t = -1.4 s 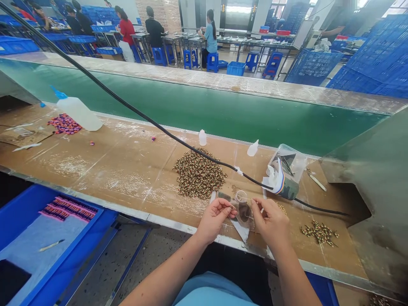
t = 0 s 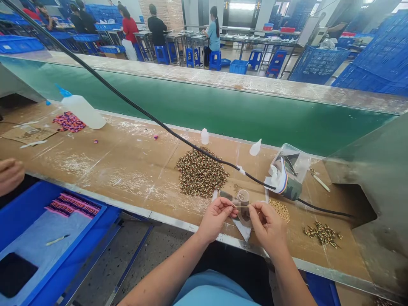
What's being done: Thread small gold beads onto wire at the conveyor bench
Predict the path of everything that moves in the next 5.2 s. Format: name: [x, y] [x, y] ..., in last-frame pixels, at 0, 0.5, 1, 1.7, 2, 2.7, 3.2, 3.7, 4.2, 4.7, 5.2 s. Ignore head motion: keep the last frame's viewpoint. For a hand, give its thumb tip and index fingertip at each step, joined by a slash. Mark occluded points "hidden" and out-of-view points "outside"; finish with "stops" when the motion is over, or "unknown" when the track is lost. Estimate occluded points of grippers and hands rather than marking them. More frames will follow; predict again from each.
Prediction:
thin wooden pick: [243, 207] [242, 207] [243, 207] [245, 203] [256, 217] [256, 217] [256, 217] [256, 217] hidden hidden hidden
gold metal bell-shaped piece: [234, 207] [234, 207] [234, 207] [235, 207] [236, 208] [237, 208] [237, 209] [237, 209] [248, 218] stops
small gold bead: hidden hidden hidden hidden hidden hidden hidden [280, 223] [252, 220] stops
left hand: [235, 207]/[232, 206] [235, 207]/[232, 207] [235, 207]/[232, 207] [237, 208]/[233, 207] [237, 209]/[232, 207] [238, 209]/[234, 207] [238, 209]/[233, 207] [238, 210]/[233, 208] [251, 220]/[245, 218] stops
right hand: [251, 208]/[249, 212] [250, 209]/[247, 212] [251, 209]/[249, 213] [253, 209]/[249, 205] [287, 227]/[284, 230] [286, 225]/[279, 225] [284, 223]/[278, 225] [285, 226]/[279, 228] [256, 226]/[251, 225] stops

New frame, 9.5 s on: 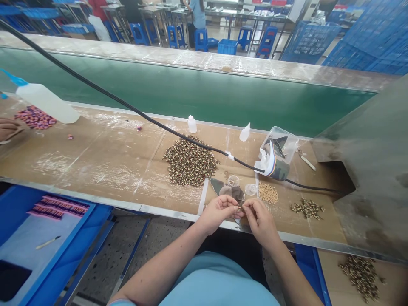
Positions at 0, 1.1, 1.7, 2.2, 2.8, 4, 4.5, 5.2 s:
right hand: [245, 207]/[244, 211] [244, 208]/[242, 211] [262, 193]/[260, 195] [259, 187]/[258, 191] [261, 188]/[258, 191] [243, 205]/[242, 211] [243, 207]/[241, 211] [243, 211]/[239, 212]

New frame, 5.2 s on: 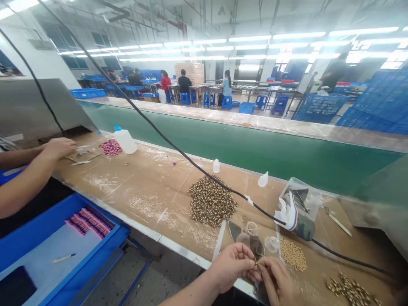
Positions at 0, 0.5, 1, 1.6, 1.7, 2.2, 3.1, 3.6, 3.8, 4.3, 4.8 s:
gold metal bell-shaped piece: [256, 263] [257, 262] [257, 262] [258, 269] [258, 269] [259, 271] [239, 241] [230, 228] stops
left hand: [258, 264]/[251, 258] [259, 264]/[253, 259] [260, 261]/[253, 259] [261, 270]/[255, 267] [262, 270]/[255, 268] [261, 271]/[255, 268] [218, 237]/[222, 238] [223, 232]/[229, 235] [225, 230]/[231, 234] [225, 230]/[229, 235] [223, 230]/[227, 234]
right hand: [263, 269]/[258, 269] [266, 270]/[259, 264] [266, 277]/[257, 261] [267, 279]/[261, 274] [267, 280]/[261, 273] [268, 279]/[261, 272] [235, 238]/[236, 229] [237, 235]/[233, 230] [237, 236]/[231, 229] stops

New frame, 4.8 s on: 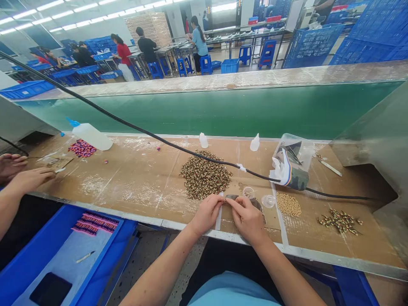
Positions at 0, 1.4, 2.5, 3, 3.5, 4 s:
gold metal bell-shaped piece: [225, 198] [230, 212] [321, 218] hidden hidden hidden
left hand: [219, 202]/[225, 204] [228, 213]/[227, 213] [239, 219]/[239, 218] [236, 219]/[238, 218] [208, 204]/[212, 205] [213, 201]/[217, 203]
right hand: [236, 205]/[226, 199] [237, 217]/[231, 213] [325, 219]/[321, 223] [295, 224]/[297, 225] [291, 227]/[292, 222] [293, 227]/[291, 221]

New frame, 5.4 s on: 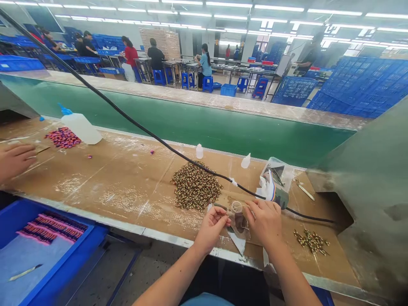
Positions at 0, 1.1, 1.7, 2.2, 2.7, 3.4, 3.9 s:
thin wooden pick: [241, 207] [238, 212] [239, 216] [237, 216] [237, 217] [238, 209] [238, 215]
right hand: [247, 204]/[246, 205] [248, 207]/[248, 210] [248, 216]/[247, 219] [245, 216]/[244, 219] [247, 218]/[245, 219] [242, 206]/[242, 209] [247, 215]/[246, 218]

